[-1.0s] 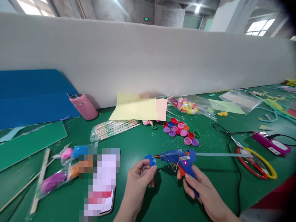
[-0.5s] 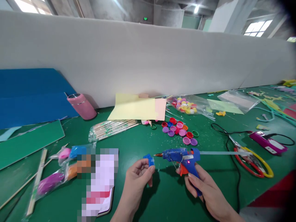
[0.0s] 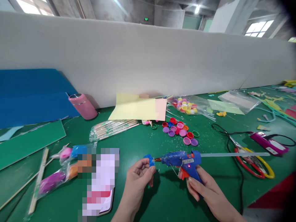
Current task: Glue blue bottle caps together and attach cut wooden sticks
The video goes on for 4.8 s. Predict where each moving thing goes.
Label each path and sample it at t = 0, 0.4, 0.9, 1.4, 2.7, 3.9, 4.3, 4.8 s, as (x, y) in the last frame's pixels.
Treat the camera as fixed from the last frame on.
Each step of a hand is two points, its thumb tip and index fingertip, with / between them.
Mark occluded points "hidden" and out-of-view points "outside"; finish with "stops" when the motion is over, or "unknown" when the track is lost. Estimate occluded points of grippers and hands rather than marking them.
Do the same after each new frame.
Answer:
blue hot glue gun: (186, 162) (186, 162) (184, 161) (181, 160) (182, 160) (185, 162) stops
right hand: (190, 177)/(182, 176) (188, 175)/(182, 177) (186, 175)/(181, 180) (184, 173)/(179, 176) (185, 176)/(185, 183) (188, 178)/(182, 179) stops

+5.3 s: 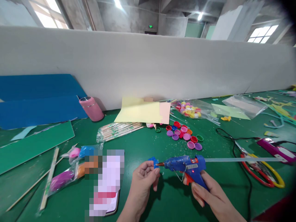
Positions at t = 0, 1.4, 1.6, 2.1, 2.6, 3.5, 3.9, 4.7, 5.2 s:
joined blue bottle caps: (154, 163) (154, 163) (155, 165) (157, 165) (157, 166) (158, 167) (158, 166) (158, 166) (156, 164)
left hand: (160, 167)/(158, 167) (159, 167)/(159, 165) (158, 169)/(160, 164) (160, 172)/(160, 162) (160, 172)/(160, 161) (162, 174)/(160, 160) (162, 174)/(159, 160) (161, 173)/(158, 159) (157, 167)/(158, 165)
right hand: (193, 181)/(188, 185) (193, 180)/(187, 181) (191, 179)/(186, 179) (193, 182)/(186, 181) (194, 186)/(187, 186) (196, 184)/(188, 182) (196, 184)/(189, 182) (197, 183)/(190, 181) (198, 185)/(191, 181)

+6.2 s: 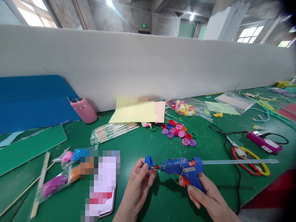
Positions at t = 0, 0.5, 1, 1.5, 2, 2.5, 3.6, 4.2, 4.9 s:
blue hot glue gun: (186, 169) (186, 169) (188, 167) (187, 167) (187, 167) (186, 167) (186, 165) (187, 162) (188, 163)
left hand: (148, 163)/(149, 165) (149, 164)/(150, 166) (151, 165)/(150, 163) (150, 165)/(150, 162) (150, 164)/(149, 162) (149, 163)/(149, 162) (150, 165)/(150, 162) (152, 167)/(154, 164) (152, 167)/(154, 163)
right hand: (189, 184)/(183, 181) (189, 185)/(184, 183) (191, 183)/(186, 181) (191, 184)/(185, 183) (190, 183)/(185, 185) (190, 183)/(184, 183) (188, 181)/(183, 181) (188, 177)/(183, 177) (189, 179)/(183, 179)

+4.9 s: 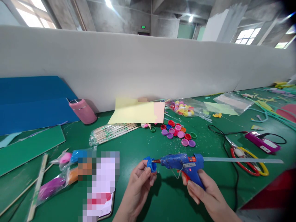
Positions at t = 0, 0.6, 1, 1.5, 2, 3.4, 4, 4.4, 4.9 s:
blue hot glue gun: (187, 164) (186, 162) (187, 162) (187, 163) (188, 165) (188, 171) stops
right hand: (189, 180)/(182, 180) (189, 176)/(184, 179) (190, 178)/(184, 179) (190, 179)/(184, 180) (191, 181)/(185, 182) (190, 188)/(185, 188) (190, 188)/(184, 186) (190, 188)/(181, 182) (191, 190)/(181, 184)

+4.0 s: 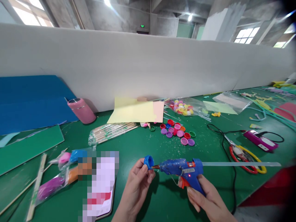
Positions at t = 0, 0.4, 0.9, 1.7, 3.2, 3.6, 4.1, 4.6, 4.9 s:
blue hot glue gun: (186, 170) (186, 170) (186, 171) (186, 172) (185, 164) (186, 167) (185, 166) (186, 166) (187, 169)
right hand: (189, 186)/(183, 184) (189, 186)/(180, 180) (190, 189)/(180, 183) (189, 188)/(179, 182) (186, 180)/(181, 178) (188, 184)/(182, 182) (188, 182)/(181, 180) (188, 183)/(182, 183) (190, 185)/(183, 185)

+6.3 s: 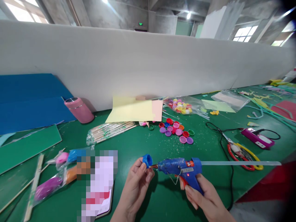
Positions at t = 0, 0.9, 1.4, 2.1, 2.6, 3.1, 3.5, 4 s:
blue hot glue gun: (185, 169) (184, 169) (185, 168) (185, 165) (186, 165) (185, 162) (193, 138) (188, 140)
right hand: (187, 185)/(182, 187) (187, 185)/(181, 186) (187, 185)/(181, 186) (188, 181)/(182, 183) (188, 181)/(182, 183) (187, 177)/(182, 179) (193, 149)/(190, 148) (191, 146)/(191, 146)

